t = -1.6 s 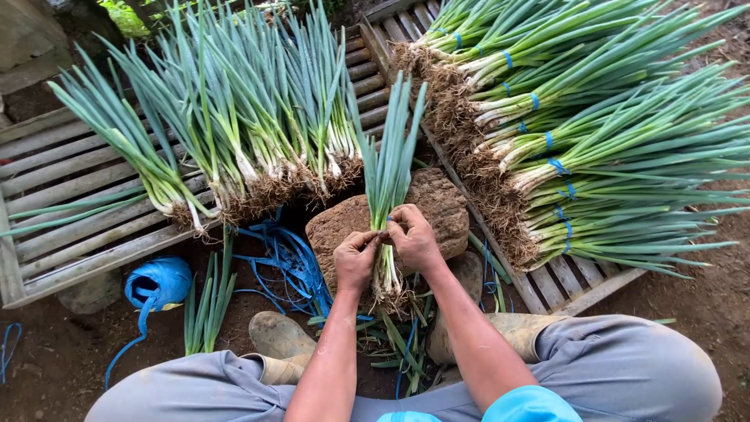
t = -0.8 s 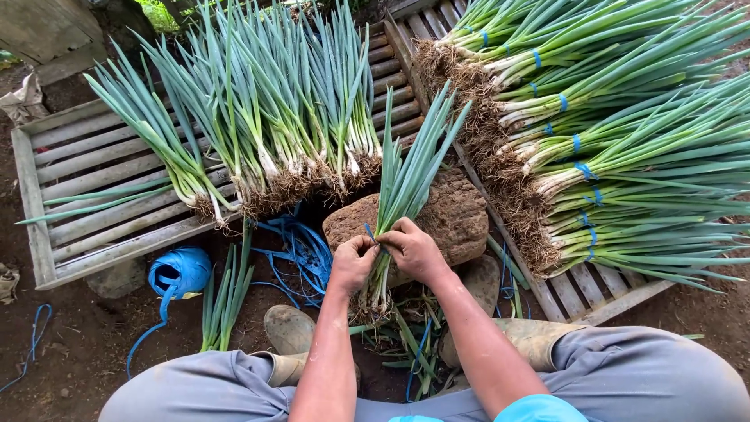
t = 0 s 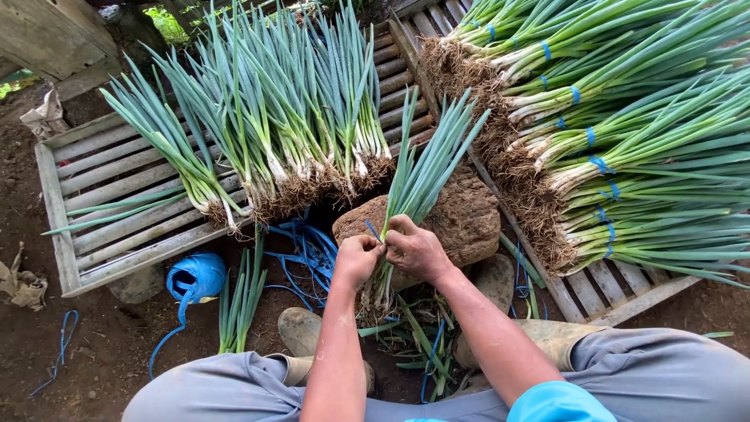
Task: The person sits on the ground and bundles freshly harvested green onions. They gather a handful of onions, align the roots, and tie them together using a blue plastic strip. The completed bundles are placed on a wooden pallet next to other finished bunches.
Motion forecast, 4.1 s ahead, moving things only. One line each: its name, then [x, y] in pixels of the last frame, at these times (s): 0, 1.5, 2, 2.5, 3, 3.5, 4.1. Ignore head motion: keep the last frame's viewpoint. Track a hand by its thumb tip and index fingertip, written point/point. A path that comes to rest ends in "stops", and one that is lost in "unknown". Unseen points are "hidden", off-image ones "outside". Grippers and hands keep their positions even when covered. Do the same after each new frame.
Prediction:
left hand: [383, 251]/[383, 251] [383, 248]/[383, 243] [386, 246]/[384, 242] [385, 249]/[385, 250] [379, 252]/[377, 252] [379, 252]/[377, 255] [371, 223]/[382, 239]
right hand: [389, 243]/[391, 243] [385, 241]/[387, 240] [386, 243]/[388, 242] [395, 244]/[394, 243] [398, 252]/[393, 246] [398, 254]/[395, 248] [386, 251]/[411, 233]

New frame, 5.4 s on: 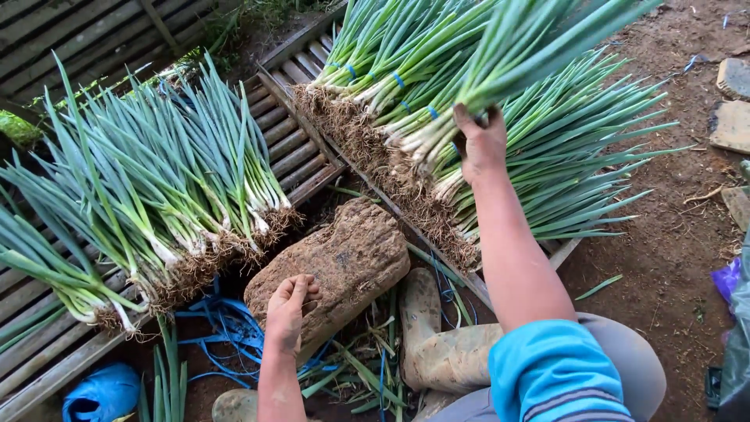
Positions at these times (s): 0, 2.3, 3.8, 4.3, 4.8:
green onion bundle tied with blue strip: [498, 76] [486, 134] stops
short blue plastic strip: hidden hidden [436, 266] [388, 234] [262, 284]
left hand: [301, 278]/[310, 280] outside [241, 381]/[237, 359] [247, 370]/[250, 341] [284, 323]/[282, 315]
right hand: [460, 109]/[477, 95] [453, 402]/[442, 365] [453, 284]/[441, 283] [393, 237]/[383, 231] [270, 306]/[266, 271]

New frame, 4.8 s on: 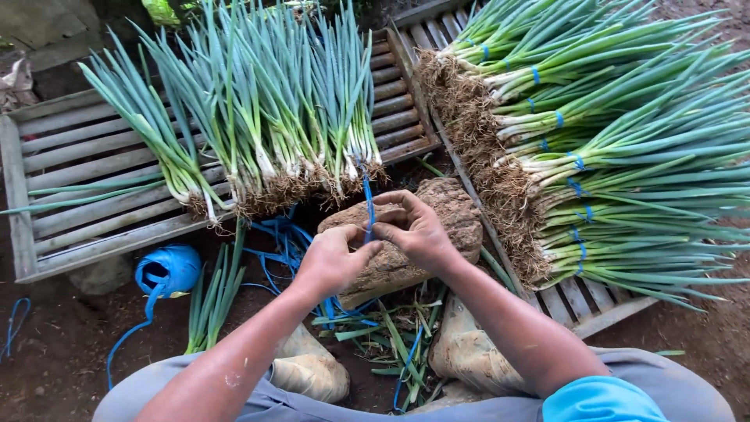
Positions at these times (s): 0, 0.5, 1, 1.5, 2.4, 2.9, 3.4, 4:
short blue plastic strip: [369, 206] [352, 212] [374, 217] [374, 226] [389, 226] [384, 234] [377, 235] [376, 227]
left hand: [377, 247]/[372, 242] [320, 224]/[326, 234] [308, 233]/[313, 239] [317, 238]/[315, 245] [318, 237]/[317, 244] [316, 244]/[316, 248] stops
right hand: [373, 227]/[377, 196] [401, 190]/[408, 175] [425, 204]/[428, 204] [445, 187]/[453, 180] [456, 214]/[454, 214] [475, 197]/[472, 194] [437, 235]/[440, 226] [529, 227]/[528, 226]

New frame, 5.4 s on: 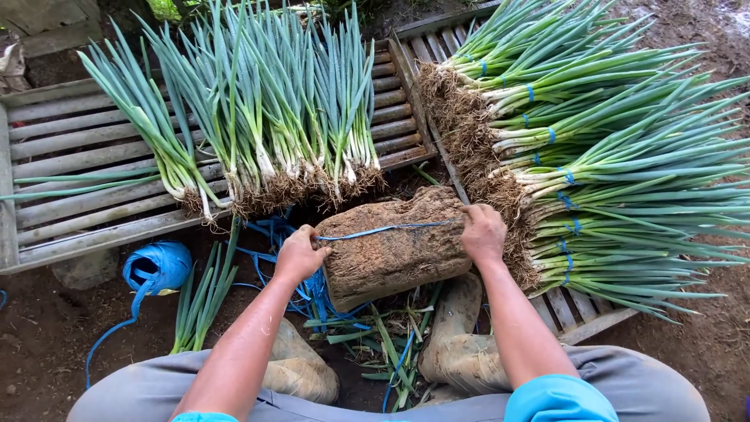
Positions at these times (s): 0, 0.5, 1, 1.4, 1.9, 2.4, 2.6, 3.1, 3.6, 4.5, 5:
short blue plastic strip: [387, 229] [376, 216] [376, 216] [376, 216] [376, 216] [376, 216] [376, 216] [376, 216] hidden hidden hidden
green onion clump with thick long leaves: [150, 129] [150, 129] [150, 129] [159, 129] [171, 129] [140, 71] [220, 65] [378, 81] [371, 94] [363, 96] [314, 109]
green onion clump with slender leaves: [164, 127] [164, 127] [164, 127] [174, 129] [189, 132] [180, 88] [260, 81] [413, 91] [415, 106] [425, 119] [406, 124]
left hand: [328, 253]/[318, 243] [299, 224]/[285, 236] [157, 196]/[136, 198] [184, 173]/[152, 176] [194, 177]/[186, 174] [197, 151]/[184, 130] [269, 158]/[255, 129] [394, 187]/[387, 156] [383, 185]/[378, 153] [383, 172]/[369, 156] [371, 170]/[363, 156]
right hand: [464, 210]/[461, 211] [445, 196]/[458, 190] [371, 204]/[345, 179] [343, 199]/[327, 177] [341, 195]/[326, 172] [376, 192]/[359, 166] [374, 186]/[376, 138] [379, 163]/[392, 130] [371, 171]/[389, 138] [363, 176]/[379, 152] [353, 184]/[362, 165]

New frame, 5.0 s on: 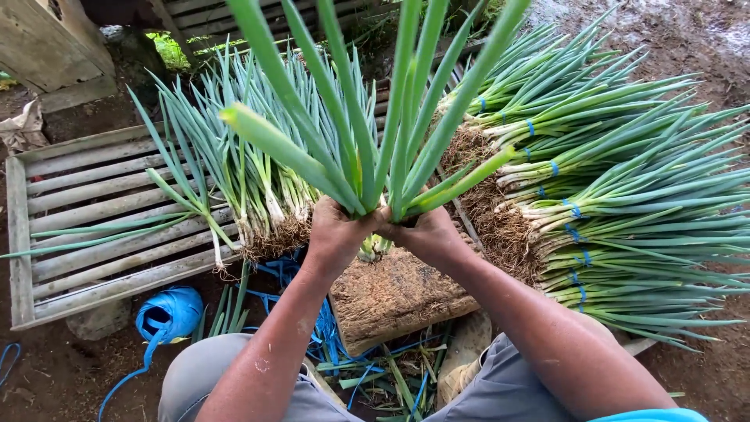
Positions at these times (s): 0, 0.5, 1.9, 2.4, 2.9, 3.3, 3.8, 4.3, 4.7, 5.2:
green onion clump with thick long leaves: [334, 164] [326, 161] [330, 174] [284, 205] [212, 231] [175, 225] [162, 199] [165, 202] [157, 200] [151, 198]
green onion clump with slender leaves: [416, 170] [423, 171] [439, 178] [459, 189] [483, 167] [481, 178] [457, 250] [452, 252] [463, 249] [443, 250]
left hand: [387, 215]/[379, 202] [387, 203]/[375, 194] [391, 227]/[374, 218] [381, 223]/[350, 199] [320, 202]/[298, 211] [254, 189]/[235, 210] [229, 177]/[209, 187] [226, 168]/[204, 179] stops
right hand: [370, 227]/[377, 209] [367, 235]/[374, 189] [392, 225]/[394, 229] [374, 218]/[383, 195] [405, 181]/[411, 181] [444, 175]/[445, 181] [412, 240]/[419, 241] [428, 235]/[430, 237] [414, 240]/[417, 243] [423, 238]/[421, 242]

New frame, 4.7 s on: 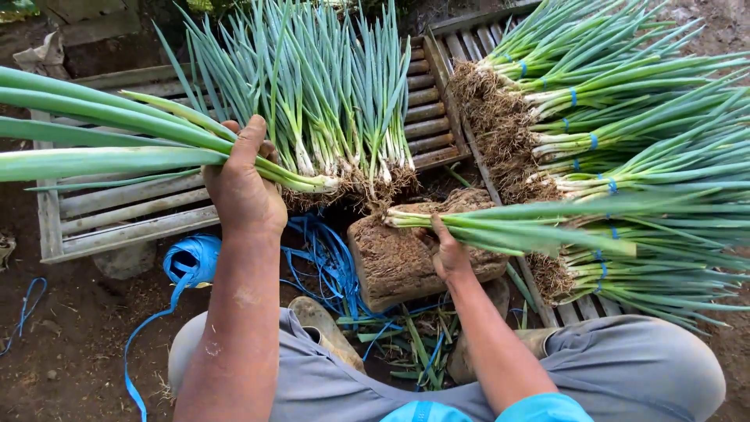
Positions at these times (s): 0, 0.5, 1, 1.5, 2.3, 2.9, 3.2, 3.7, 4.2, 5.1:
green onion clump with thick long leaves: [185, 143] [178, 141] [178, 138] [188, 136] [316, 135] [415, 215] [429, 207] [429, 224] [458, 224] [258, 121]
green onion clump with slender leaves: [492, 225] [469, 225] [475, 225] [488, 213] [440, 202] [450, 193] stops
left hand: [258, 118]/[232, 125] [260, 117]/[236, 125] [263, 116]/[240, 122] [270, 118]/[246, 124] [362, 143]/[348, 146] [399, 202]/[402, 188] [405, 203]/[388, 143] [343, 146]/[310, 124] [360, 159]/[330, 135] [298, 124]/[317, 134]
right hand: [438, 212]/[440, 216] [446, 211]/[442, 215] [445, 210]/[440, 212] [454, 206]/[453, 204] [435, 213]/[447, 202] [414, 215]/[400, 169] [431, 222]/[428, 198] [425, 230]/[420, 211] [437, 231]/[427, 219] [406, 230]/[418, 202]

